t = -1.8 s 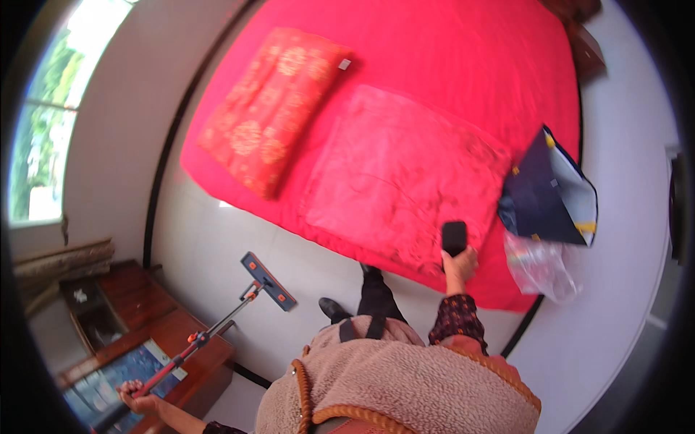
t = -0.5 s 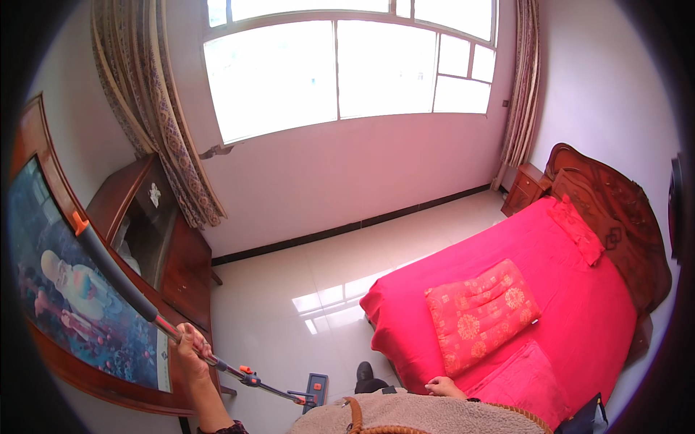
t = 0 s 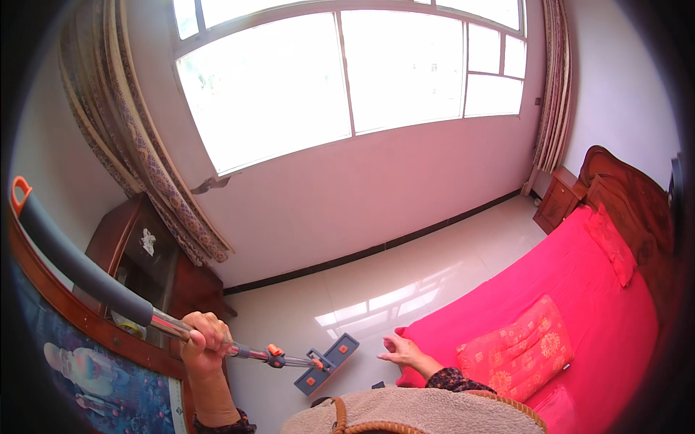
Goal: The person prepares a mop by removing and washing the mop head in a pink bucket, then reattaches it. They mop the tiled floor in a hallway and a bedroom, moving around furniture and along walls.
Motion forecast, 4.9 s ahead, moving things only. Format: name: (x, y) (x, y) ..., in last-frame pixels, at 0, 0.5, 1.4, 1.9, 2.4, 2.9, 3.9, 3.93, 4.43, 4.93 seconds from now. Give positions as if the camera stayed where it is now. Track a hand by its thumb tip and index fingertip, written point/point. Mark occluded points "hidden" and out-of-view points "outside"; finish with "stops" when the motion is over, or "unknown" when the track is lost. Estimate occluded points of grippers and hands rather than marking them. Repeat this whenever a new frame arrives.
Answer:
flat mop with metal pole and grey-orange fittings: (237, 349) (288, 235) (414, 153) (460, 136) (502, 134) (514, 132) (536, 139) (537, 139) (553, 150) (549, 146)
left hand: (193, 341)/(211, 346) (256, 216)/(264, 223) (360, 87)/(374, 84) (421, 79)/(432, 79) (482, 80)/(485, 83) (508, 82)/(503, 88) (540, 96)/(537, 97) (542, 96)/(538, 97) (554, 110)/(549, 112) (552, 100)/(548, 101)
right hand: (377, 358)/(383, 339) (299, 263)/(300, 231) (406, 183)/(409, 171) (454, 166)/(458, 157) (489, 160)/(493, 152) (502, 152)/(502, 146) (521, 150)/(523, 152) (521, 150)/(523, 152) (540, 161)/(541, 163) (536, 158)/(537, 159)

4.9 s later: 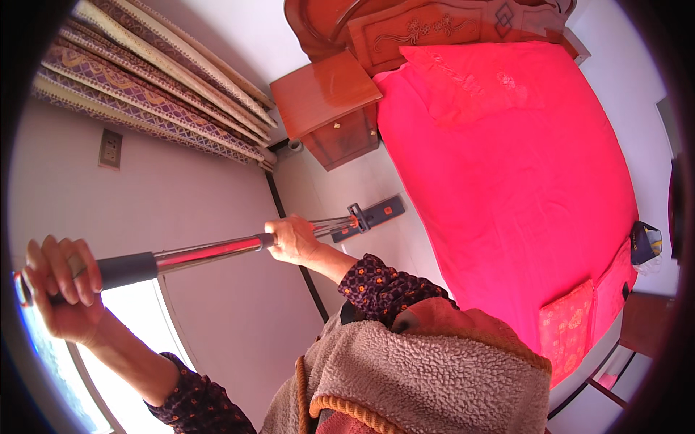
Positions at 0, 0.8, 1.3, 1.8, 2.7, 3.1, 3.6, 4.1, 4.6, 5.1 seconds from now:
flat mop with metal pole and grey-orange fittings: (265, 240) (287, 238) (277, 211) (318, 308) (262, 306) (283, 365) outside outside (389, 395) outside
left hand: (35, 271)/(53, 289) (38, 228)/(51, 253) (93, 273)/(108, 289) unknown
right hand: (269, 239)/(275, 238) (286, 237)/(293, 237) (268, 210)/(279, 212) (317, 307)/(326, 308) (261, 287)/(264, 286) (271, 342)/(280, 340) (328, 427)/(337, 424) (354, 425)/(359, 420) (359, 336)/(368, 327) (380, 393)/(386, 382)

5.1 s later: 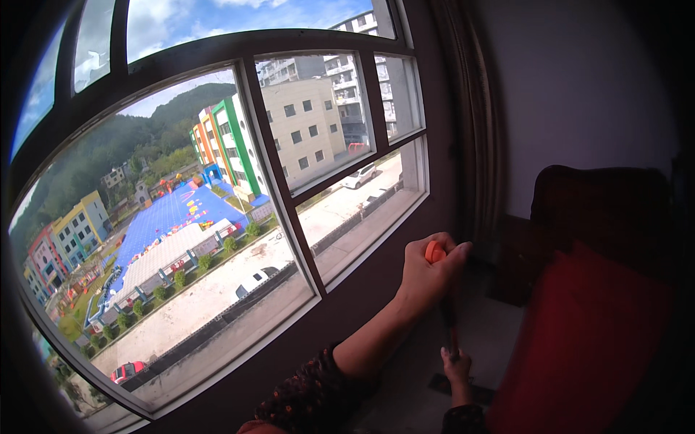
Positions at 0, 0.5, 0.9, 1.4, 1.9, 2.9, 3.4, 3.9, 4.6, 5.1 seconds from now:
flat mop with metal pole and grey-orange fittings: (453, 349) (373, 412) (378, 385) (399, 382) outside outside outside outside outside outside
left hand: (465, 244)/(450, 265) (362, 301)/(341, 319) (316, 369)/(305, 379) (370, 374)/(355, 386) outside outside (92, 384)/(93, 393) (68, 377)/(79, 389) outside unknown
right hand: (441, 350)/(447, 355) (385, 399)/(394, 410) (391, 372)/(400, 375) (403, 371)/(409, 372) (357, 422)/(366, 426) (314, 421)/(324, 422) outside outside outside outside

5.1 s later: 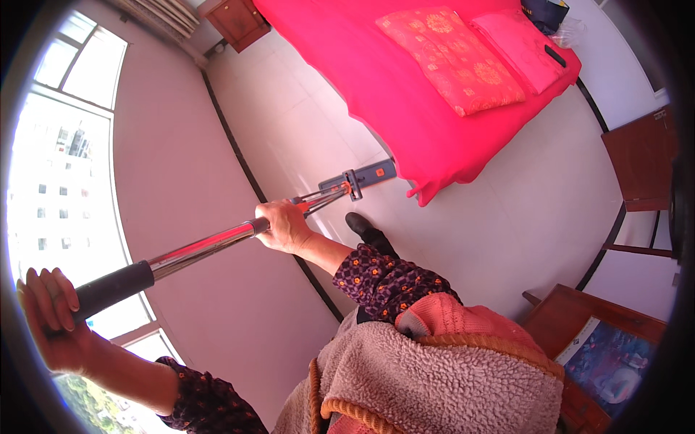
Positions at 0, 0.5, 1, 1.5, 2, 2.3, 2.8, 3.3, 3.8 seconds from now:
flat mop with metal pole and grey-orange fittings: (258, 226) (248, 298) (235, 248) (299, 360) (251, 322) (233, 222) (216, 199) (215, 209) (193, 208)
right hand: (256, 228)/(266, 224) (248, 295)/(256, 289) (236, 251)/(242, 246) (293, 347)/(300, 337) (245, 314)/(254, 303) (241, 224)/(244, 213) (243, 202)/(236, 203) (227, 224)/(230, 219) (211, 236)/(215, 229)

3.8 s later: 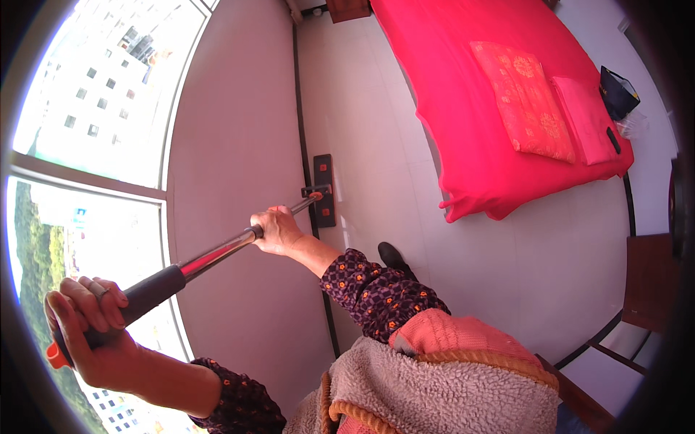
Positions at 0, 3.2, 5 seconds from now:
flat mop with metal pole and grey-orange fittings: (255, 232) (279, 270) (329, 424)
left hand: (53, 292)/(81, 328) (75, 361)/(85, 355) unknown
right hand: (254, 238)/(260, 232) (271, 268)/(280, 265) (334, 416)/(333, 411)

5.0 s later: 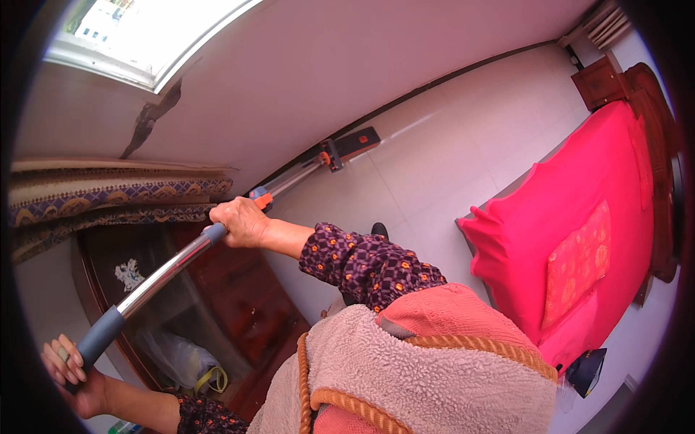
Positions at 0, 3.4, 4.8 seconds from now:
flat mop with metal pole and grey-orange fittings: (215, 232) (166, 262) (187, 268)
right hand: (218, 232)/(225, 227) (181, 260)/(177, 254) (206, 265)/(204, 260)

